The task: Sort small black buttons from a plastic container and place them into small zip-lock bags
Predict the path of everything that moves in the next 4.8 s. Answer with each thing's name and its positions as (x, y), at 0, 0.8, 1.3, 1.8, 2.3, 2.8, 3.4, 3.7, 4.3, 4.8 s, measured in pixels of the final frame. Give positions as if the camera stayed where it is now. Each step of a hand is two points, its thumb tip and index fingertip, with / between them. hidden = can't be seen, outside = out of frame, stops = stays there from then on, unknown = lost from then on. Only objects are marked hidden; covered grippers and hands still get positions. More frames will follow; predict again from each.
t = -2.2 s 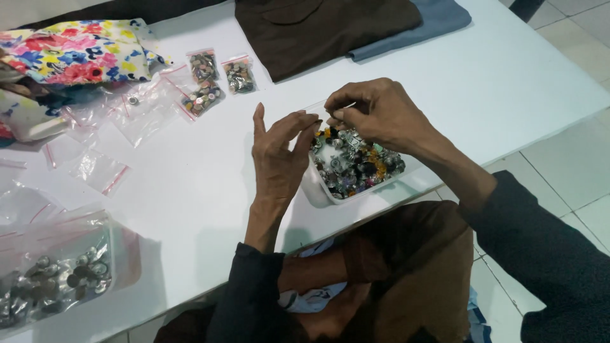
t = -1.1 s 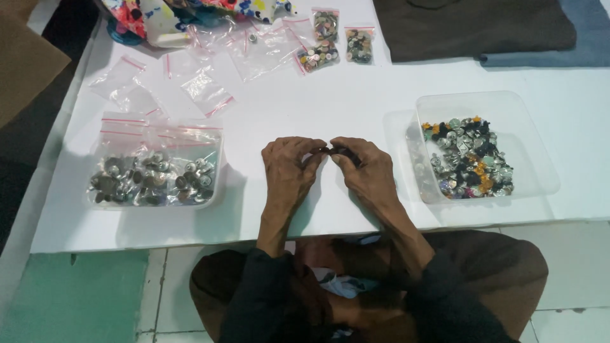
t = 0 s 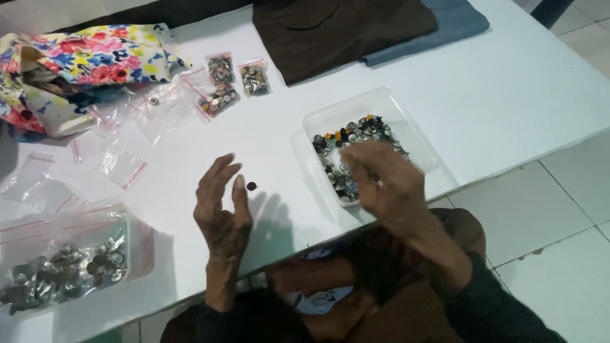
small round black button: hidden hidden hidden (339, 146) (342, 144) (327, 136) (325, 135) (329, 136) stops
left hand: (239, 179)/(240, 167) (317, 143)/(330, 126) (317, 143)/(329, 128) (320, 144)/(332, 128) (340, 154)/(340, 144) (322, 140)/(322, 136) (324, 139)/(324, 135) (326, 140)/(327, 138) stops
right hand: (348, 160)/(342, 157) (362, 150)/(355, 148) (346, 158)/(340, 155) (344, 147)/(334, 151) (343, 148)/(335, 158) (331, 167)/(335, 167) (352, 149)/(338, 151) (351, 156)/(336, 152) (351, 158)/(340, 152) (361, 152)/(348, 139)

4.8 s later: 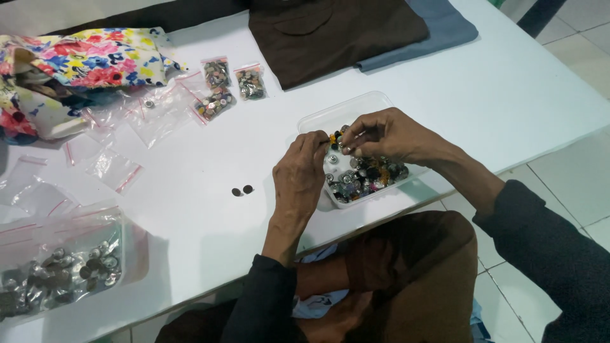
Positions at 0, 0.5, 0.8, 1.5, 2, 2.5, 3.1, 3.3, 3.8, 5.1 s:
small round black button: (326, 141) (300, 161) (232, 208) (237, 198) stops
small round black button: (347, 150) (308, 164) (256, 201) (255, 193) (250, 194) (245, 195) stops
left hand: (324, 144)/(326, 142) (292, 169)/(291, 161) (228, 213)/(224, 211) (234, 205)/(226, 194) (234, 201)/(225, 193) (235, 211)/(223, 198) (266, 189)/(268, 181) (303, 156)/(313, 144) (299, 150)/(309, 136) (306, 155)/(313, 142)
right hand: (355, 156)/(342, 143) (303, 176)/(297, 163) (251, 207)/(245, 202) (251, 196)/(250, 190) (253, 195)/(253, 191) (252, 196)/(248, 191) (338, 151)/(331, 147) (322, 154)/(312, 155) (332, 147)/(327, 142) (342, 143)/(337, 146)

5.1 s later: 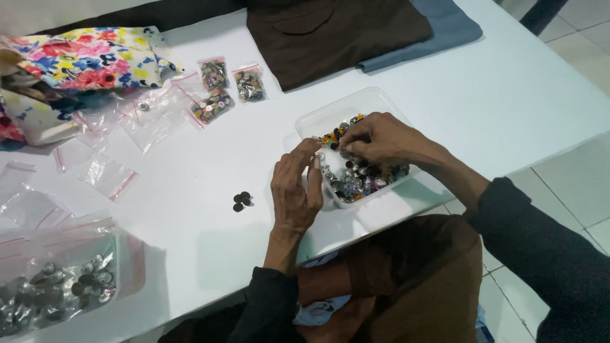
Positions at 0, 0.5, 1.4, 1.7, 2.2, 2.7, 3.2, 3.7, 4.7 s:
small round black button: hidden hidden (338, 132) (336, 134) (339, 136) (341, 132) (319, 141) (244, 220) (243, 217)
small round black button: hidden hidden hidden hidden hidden (352, 133) (323, 143) (251, 219) (251, 208)
left hand: (313, 161)/(320, 147) (314, 156)/(327, 141) (335, 145)/(338, 135) (333, 141)/(338, 133) (333, 143)/(340, 137) (334, 143)/(344, 136) (312, 152)/(314, 146) (239, 227)/(239, 224) (239, 226)/(227, 221)
right hand: (349, 147)/(344, 150) (347, 149)/(338, 142) (351, 136)/(340, 140) (353, 129)/(347, 126) (351, 139)/(346, 135) (360, 134)/(346, 130) (328, 143)/(320, 127) (256, 218)/(252, 214) (256, 212)/(256, 206)

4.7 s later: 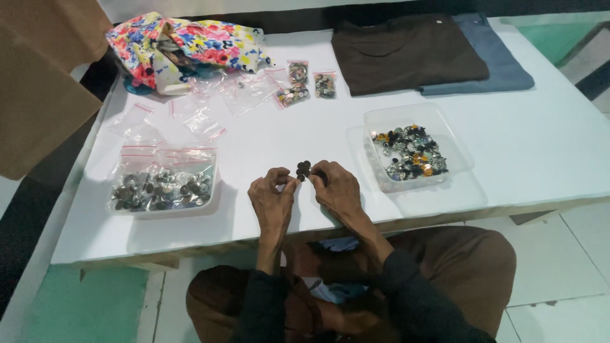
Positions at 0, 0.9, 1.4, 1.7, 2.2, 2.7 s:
left hand: (298, 182)/(290, 174) (297, 185)/(289, 174) (369, 152)/(371, 142) (382, 140)/(386, 130) (384, 135)/(391, 127) (377, 138)/(387, 126)
right hand: (311, 177)/(313, 172) (318, 184)/(317, 175) (402, 149)/(397, 143) (391, 158)/(379, 150) (399, 144)/(388, 139) (394, 148)/(383, 147)

